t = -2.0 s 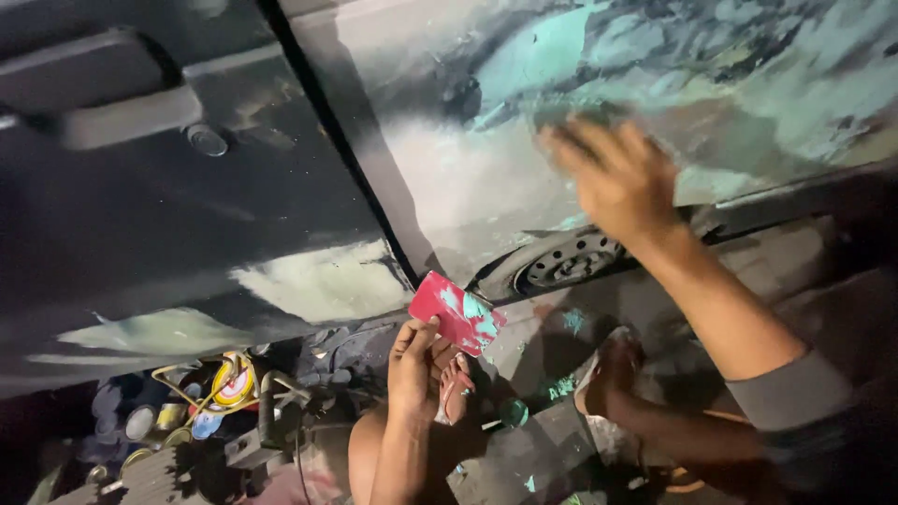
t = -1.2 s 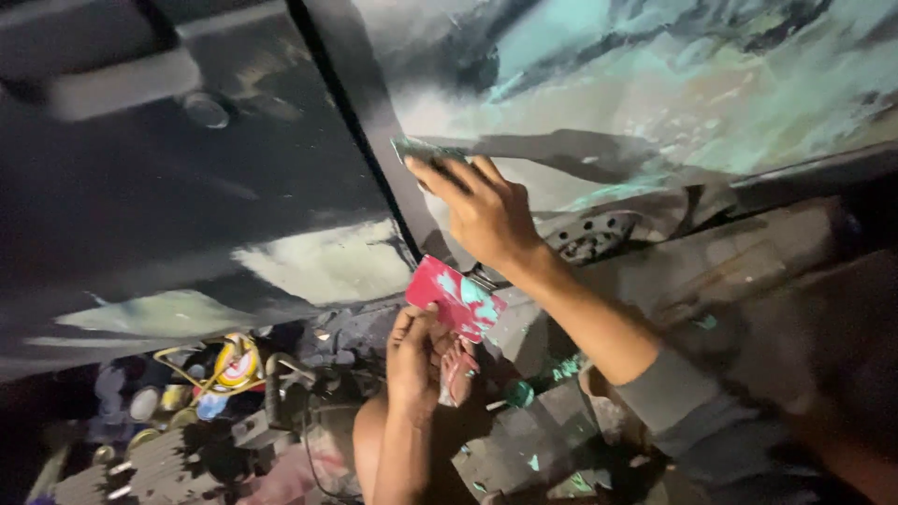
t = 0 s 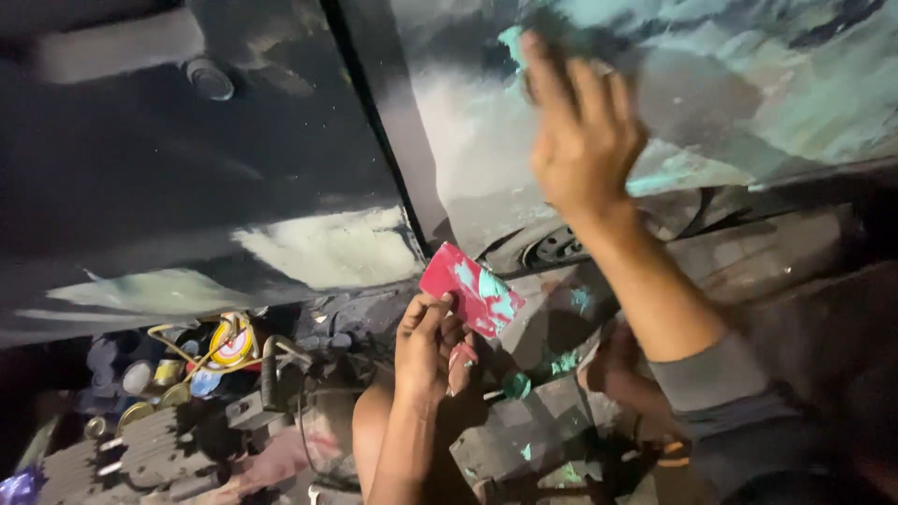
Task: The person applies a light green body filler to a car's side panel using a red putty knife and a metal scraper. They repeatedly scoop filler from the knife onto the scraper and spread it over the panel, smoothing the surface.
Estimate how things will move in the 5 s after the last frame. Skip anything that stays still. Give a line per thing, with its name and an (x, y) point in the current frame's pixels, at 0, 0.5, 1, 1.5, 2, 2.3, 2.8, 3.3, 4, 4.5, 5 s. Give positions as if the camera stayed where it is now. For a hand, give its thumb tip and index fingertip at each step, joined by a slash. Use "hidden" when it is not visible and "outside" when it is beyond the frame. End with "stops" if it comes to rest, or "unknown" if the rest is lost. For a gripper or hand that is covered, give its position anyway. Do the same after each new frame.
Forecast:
red plastic putty knife: (471, 289) (472, 294) (469, 296) (473, 288) (432, 284) (453, 273) (504, 268) (502, 275) (499, 264) (515, 279) (552, 284)
wide metal scraper: (540, 67) (533, 103) (564, 162) (619, 27) (492, 183) (581, 218) (598, 241) (580, 260) (562, 306) (577, 274) (594, 273)
left hand: (447, 301)/(439, 314) (448, 306)/(447, 308) (447, 301)/(445, 309) (446, 304)/(450, 302) (410, 295)/(407, 305) (428, 283)/(428, 292) (481, 275)/(478, 281) (476, 283)/(474, 292) (474, 274)/(472, 285) (512, 290)/(510, 296) (524, 303)/(541, 302)
right hand: (560, 88)/(534, 42) (511, 138)/(506, 141) (572, 179)/(545, 180) (617, 76)/outside (488, 200)/(476, 191) (583, 226)/(599, 182) (617, 258)/(634, 221) (589, 284)/(603, 242) (569, 322)/(562, 286) (595, 280)/(602, 249) (601, 290)/(610, 262)

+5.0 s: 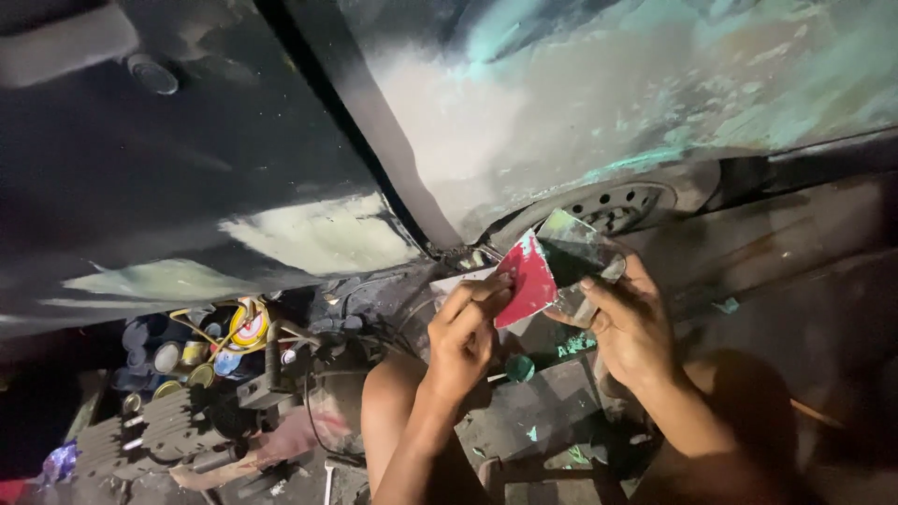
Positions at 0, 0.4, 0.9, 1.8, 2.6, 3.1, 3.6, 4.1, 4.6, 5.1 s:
red plastic putty knife: (523, 279) (517, 275) (467, 260) (503, 277) (440, 251) (428, 245) (456, 247) (478, 268) (491, 280) (491, 290)
wide metal scraper: (577, 265) (572, 271) (587, 255) (565, 259) (559, 248) (514, 54) (544, 259) (589, 273) (545, 294) (541, 305)
left hand: (495, 299)/(512, 298) (484, 296)/(503, 297) (450, 279)/(448, 288) (479, 280)/(480, 294) (417, 264)/(423, 278) (407, 263)/(402, 274) (445, 268)/(445, 280) (446, 264)/(456, 269) (466, 266)/(472, 273) (467, 273)/(473, 285)
right hand: (582, 283)/(595, 253) (583, 283)/(592, 244) (609, 266)/(616, 227) (576, 291)/(596, 254) (586, 270)/(584, 243) (545, 91)/(495, 81) (569, 270)/(573, 246) (611, 283)/(615, 251) (584, 299)/(548, 298) (562, 300)/(534, 299)

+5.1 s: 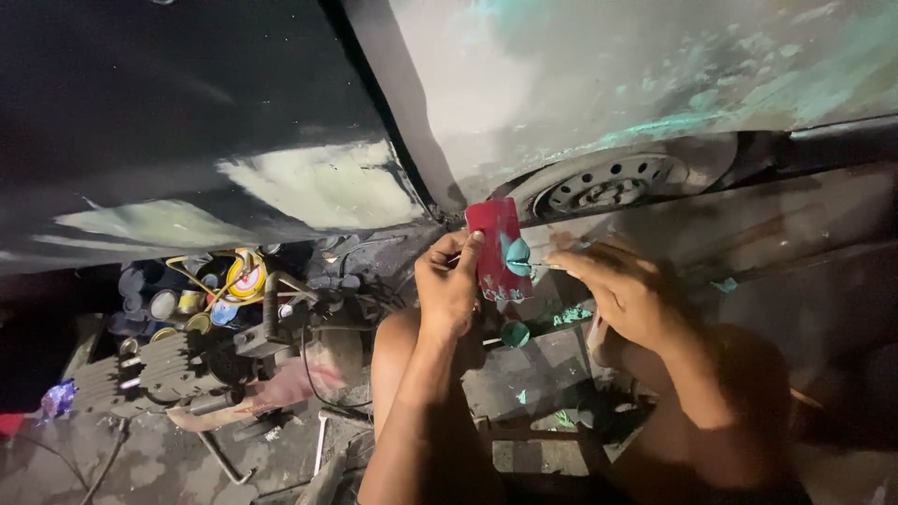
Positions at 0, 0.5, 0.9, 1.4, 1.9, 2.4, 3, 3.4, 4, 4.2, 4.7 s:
red plastic putty knife: (498, 251) (469, 225) (471, 220) (461, 226) (458, 229) (443, 230) (469, 228) (456, 231) (451, 229) (454, 232) (445, 236)
wide metal scraper: (553, 265) (566, 296) (651, 112) outside outside (517, 11) outside (544, 5) outside (428, 38) (667, 18)
left hand: (475, 232)/(481, 244) (438, 228)/(446, 235) (442, 221)/(450, 225) (433, 228)/(440, 233) (430, 231)/(436, 240) (416, 233)/(420, 245) (440, 229)/(448, 234) (427, 232)/(431, 243) (419, 228)/(428, 239) (427, 230)/(436, 237) (417, 240)/(425, 244)
right hand: (575, 260)/(547, 258) (571, 280)/(567, 245) (687, 112)/(684, 110) outside outside (534, 79)/(481, 61) outside (576, 46)/(512, 37) outside (430, 74)/(395, 67) (691, 50)/outside

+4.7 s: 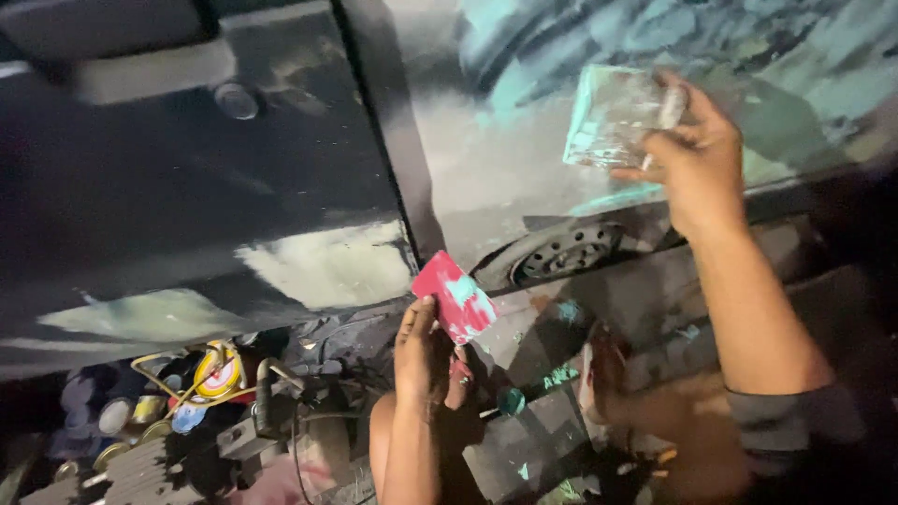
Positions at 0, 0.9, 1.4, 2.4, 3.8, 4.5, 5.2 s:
red plastic putty knife: (455, 296) (445, 281) (436, 288) (429, 289) (426, 292) (439, 288) (432, 293)
wide metal scraper: (622, 119) (577, 137) (526, 153) (472, 196) (515, 117) (484, 51) (479, 42)
left hand: (429, 302)/(436, 306) (423, 289)/(428, 290) (413, 296)/(415, 307) (406, 296)/(414, 299) (404, 298)/(405, 306) (416, 294)/(419, 304) (410, 301)/(412, 312)
right hand: (642, 140)/(659, 78) (601, 168)/(583, 130) (521, 192)/(499, 173) (476, 226)/(446, 204) (515, 174)/(492, 121) (460, 99)/(442, 66) (495, 72)/(431, 36)

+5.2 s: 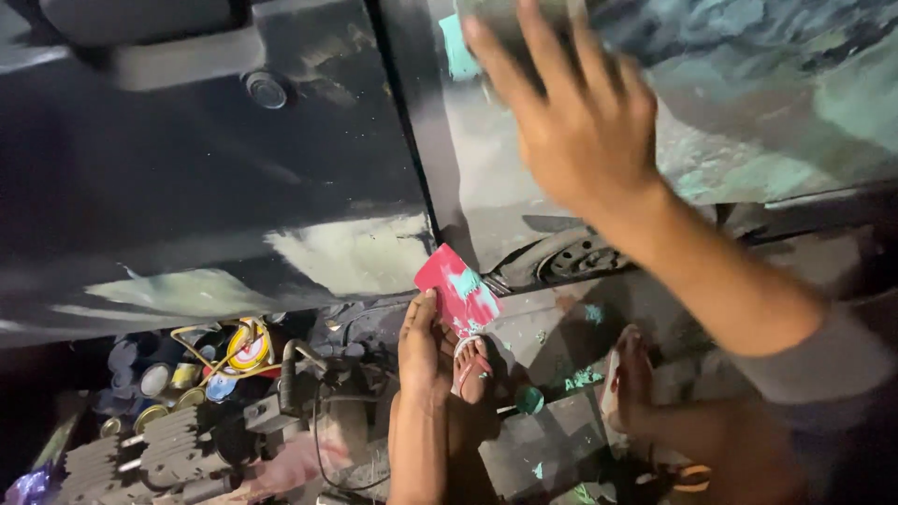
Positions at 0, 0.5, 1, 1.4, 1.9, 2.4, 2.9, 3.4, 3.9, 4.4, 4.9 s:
wide metal scraper: (522, 31) (499, 179) (569, 84) (516, 192) (575, 45) (499, 186) (496, 183) (498, 195) (500, 206) (504, 182) (526, 34)
right hand: (536, 64)/(470, 23) (479, 217)/(463, 184) (541, 127)/(523, 99) (502, 221)/(490, 201) (572, 92)/(557, 16) (490, 213)/(461, 190) (481, 212)/(466, 191) unknown

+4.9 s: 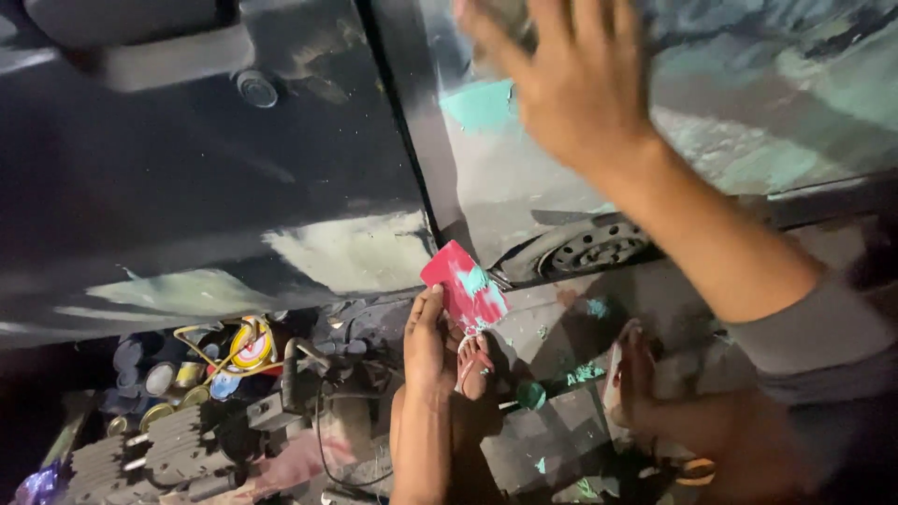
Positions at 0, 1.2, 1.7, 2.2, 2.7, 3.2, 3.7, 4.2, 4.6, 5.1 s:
wide metal scraper: (516, 25) outside (562, 149) outside outside (532, 45) outside (628, 74) outside (581, 67)
right hand: (544, 52)/(460, 10) (666, 21)/outside (586, 177)/(538, 150) outside outside (548, 58)/(555, 65) outside (644, 91)/(653, 66) outside (608, 104)/(562, 64)

